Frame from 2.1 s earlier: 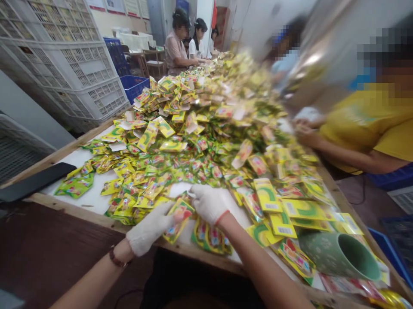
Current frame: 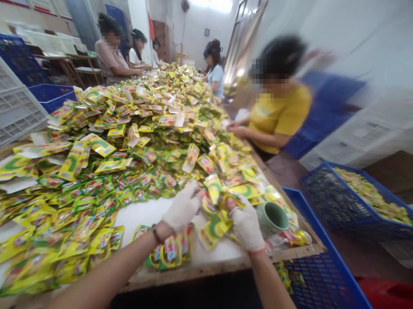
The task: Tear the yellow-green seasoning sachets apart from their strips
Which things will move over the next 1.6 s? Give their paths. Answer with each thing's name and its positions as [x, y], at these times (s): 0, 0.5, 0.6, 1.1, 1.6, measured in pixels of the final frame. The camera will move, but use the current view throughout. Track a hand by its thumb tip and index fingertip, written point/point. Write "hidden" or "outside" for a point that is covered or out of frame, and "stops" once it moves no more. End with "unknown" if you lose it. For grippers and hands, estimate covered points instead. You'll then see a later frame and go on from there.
yellow-green seasoning sachet: [214, 190] [210, 192] [206, 201] [186, 218] [184, 220]
left hand: [207, 192]/[203, 199] [209, 203]/[207, 202] [204, 214]/[204, 206] [174, 226]/[180, 205] [175, 229]/[180, 210]
right hand: [223, 199]/[222, 195] [222, 204]/[218, 194] [220, 200]/[215, 193] [202, 208]/[201, 204] [196, 208]/[197, 201]

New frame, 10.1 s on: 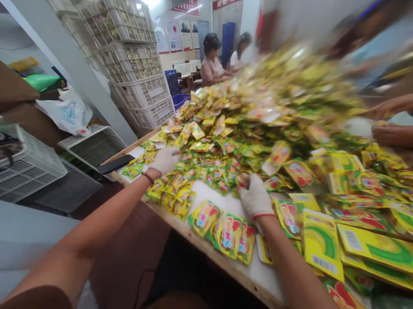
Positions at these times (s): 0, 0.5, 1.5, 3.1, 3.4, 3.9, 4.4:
yellow-green seasoning sachet: hidden hidden [197, 160] [263, 147] [235, 183] [238, 180] [237, 185]
left hand: [181, 154]/[182, 155] [192, 174]/[196, 167] [197, 156]/[189, 156] [259, 154]/[251, 141] [229, 182]/[238, 174] [235, 186]/[235, 171] [231, 188]/[236, 175]
right hand: [241, 185]/[245, 176] [238, 183]/[243, 177] [244, 181]/[241, 178] [274, 161]/[269, 159] [248, 184]/[242, 180] [252, 177]/[252, 178] [250, 186]/[248, 186]

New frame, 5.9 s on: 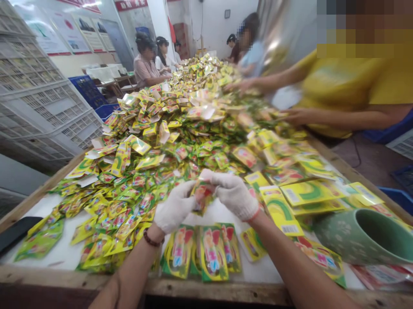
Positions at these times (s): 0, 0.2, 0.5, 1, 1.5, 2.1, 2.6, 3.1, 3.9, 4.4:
yellow-green seasoning sachet: [203, 194] [198, 190] [199, 198] [195, 210] [196, 207] [181, 210] [188, 252] stops
yellow-green seasoning sachet: hidden hidden hidden hidden hidden hidden hidden hidden [201, 187] [187, 188]
left hand: [207, 193]/[206, 188] [201, 189]/[202, 182] [205, 198]/[213, 189] [211, 211]/[213, 209] [215, 215]/[213, 209] [191, 199]/[195, 199] [147, 205]/[147, 204] [147, 216]/[144, 211] [203, 184]/[200, 191] [185, 177]/[186, 171]
right hand: [212, 186]/[208, 187] [205, 182]/[208, 176] [204, 185]/[203, 184] [203, 190]/[193, 186] [202, 191]/[196, 188] [206, 183]/[201, 177] [207, 199]/[210, 192] [209, 192]/[204, 188] [208, 186]/[206, 184] [203, 189]/[202, 181]

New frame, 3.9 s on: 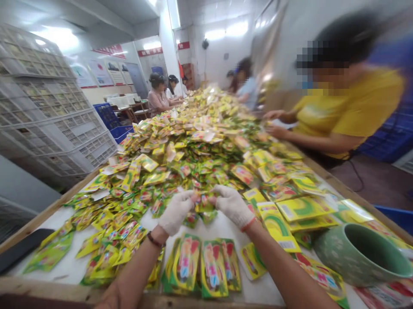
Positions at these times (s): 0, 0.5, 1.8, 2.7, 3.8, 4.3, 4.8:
yellow-green seasoning sachet: [201, 201] [190, 202] [197, 207] [200, 206] [199, 211] [198, 211] [200, 207]
left hand: [203, 197]/[200, 204] [187, 192]/[188, 186] [188, 217]/[196, 199] [193, 213]/[198, 195] [203, 202]/[203, 204] [200, 206]/[196, 199] [206, 218]/[208, 211]
right hand: [208, 200]/[206, 198] [203, 202]/[203, 196] [210, 200]/[207, 199] [209, 198]/[207, 196] [200, 209]/[195, 206] [201, 201]/[205, 203] [202, 199]/[202, 184]

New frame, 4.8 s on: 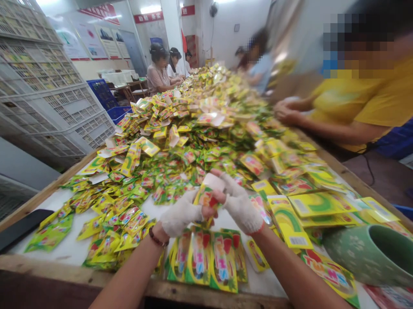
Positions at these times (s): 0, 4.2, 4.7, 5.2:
left hand: [215, 211]/[216, 202] outside/[277, 282] [137, 244]/[138, 231] [149, 222]/[155, 216]
right hand: [212, 190]/[210, 173] outside outside [197, 221]/[193, 208]

